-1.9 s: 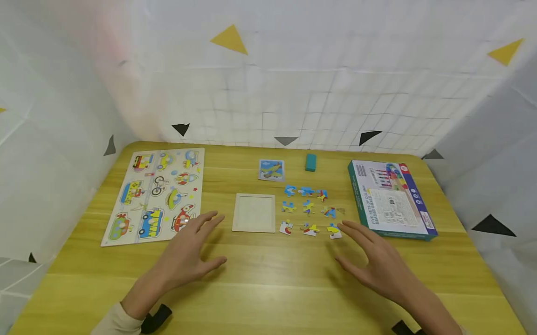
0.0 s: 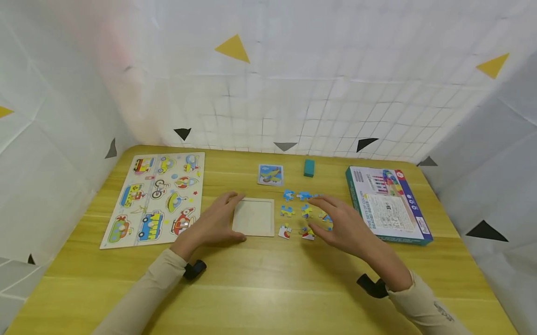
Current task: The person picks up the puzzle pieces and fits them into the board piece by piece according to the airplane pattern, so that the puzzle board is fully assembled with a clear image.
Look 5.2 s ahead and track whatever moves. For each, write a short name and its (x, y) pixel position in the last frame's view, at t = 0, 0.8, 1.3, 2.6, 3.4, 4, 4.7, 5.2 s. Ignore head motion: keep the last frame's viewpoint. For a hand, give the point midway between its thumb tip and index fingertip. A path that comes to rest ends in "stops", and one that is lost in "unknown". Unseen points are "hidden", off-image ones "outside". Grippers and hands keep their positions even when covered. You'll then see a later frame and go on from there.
blue corner puzzle piece: (289, 195) (289, 195) (289, 195) (289, 194) (288, 192) (277, 193) (263, 198) (255, 204)
right hand: (313, 213) (305, 208) (302, 202) (292, 194) (289, 194) (279, 196) (265, 201) (258, 205)

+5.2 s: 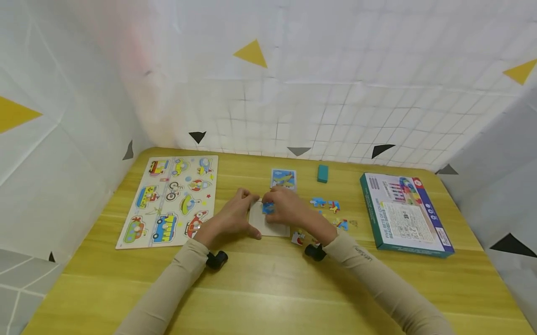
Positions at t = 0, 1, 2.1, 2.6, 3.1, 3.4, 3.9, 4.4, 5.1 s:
right hand: (270, 210) (265, 210) (269, 206) (290, 203) (311, 201) (314, 202) stops

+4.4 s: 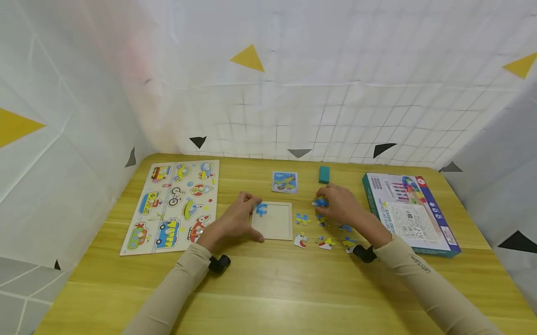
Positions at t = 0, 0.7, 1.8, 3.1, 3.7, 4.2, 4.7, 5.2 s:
blue edge puzzle piece: (321, 203) (320, 202) (319, 202) (306, 201) (297, 203) (290, 204) (285, 204) (280, 206)
right hand: (322, 204) (320, 205) (318, 203) (304, 204) (296, 205) (290, 206) (285, 207) (280, 208)

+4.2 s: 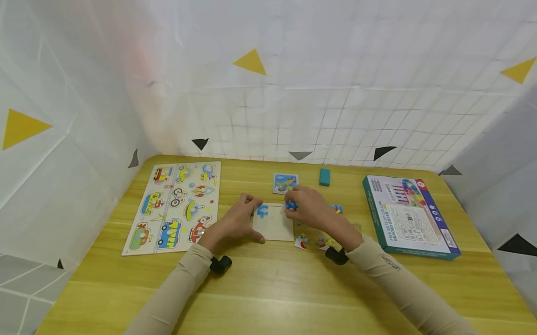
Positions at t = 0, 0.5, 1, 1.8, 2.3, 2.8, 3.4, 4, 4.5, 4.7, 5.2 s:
blue edge puzzle piece: (291, 206) (286, 206) (281, 207) (276, 209) stops
right hand: (290, 207) (285, 209) (281, 210) (277, 211) (275, 212) (273, 211) (273, 212) (287, 208) (302, 206) (308, 205) (319, 204)

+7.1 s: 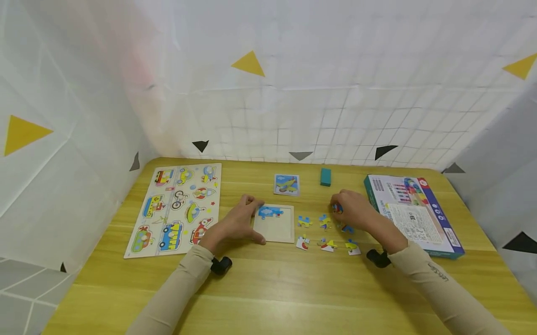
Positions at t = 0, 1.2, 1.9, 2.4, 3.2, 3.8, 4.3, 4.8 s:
blue, red and yellow puzzle piece: (337, 207) (318, 201) (305, 203) (298, 204) (289, 207) (284, 208) stops
right hand: (337, 211) (318, 204) (306, 206) (300, 207) (292, 209) (288, 213) stops

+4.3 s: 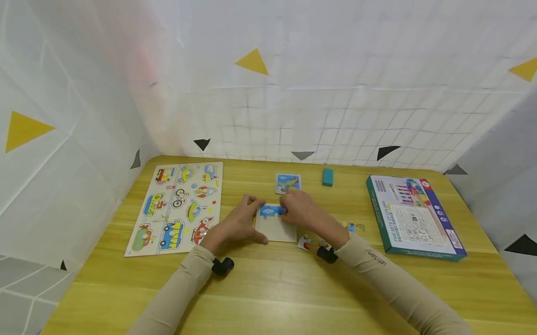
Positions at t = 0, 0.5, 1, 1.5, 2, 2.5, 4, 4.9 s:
blue puzzle piece with yellow stripe: (305, 222) (305, 222) (305, 222) (305, 222) (306, 220) (305, 219) (285, 217) (273, 218)
right hand: (290, 215) (290, 216) (290, 215) (298, 209) (308, 223) (308, 224) (288, 219) (276, 221)

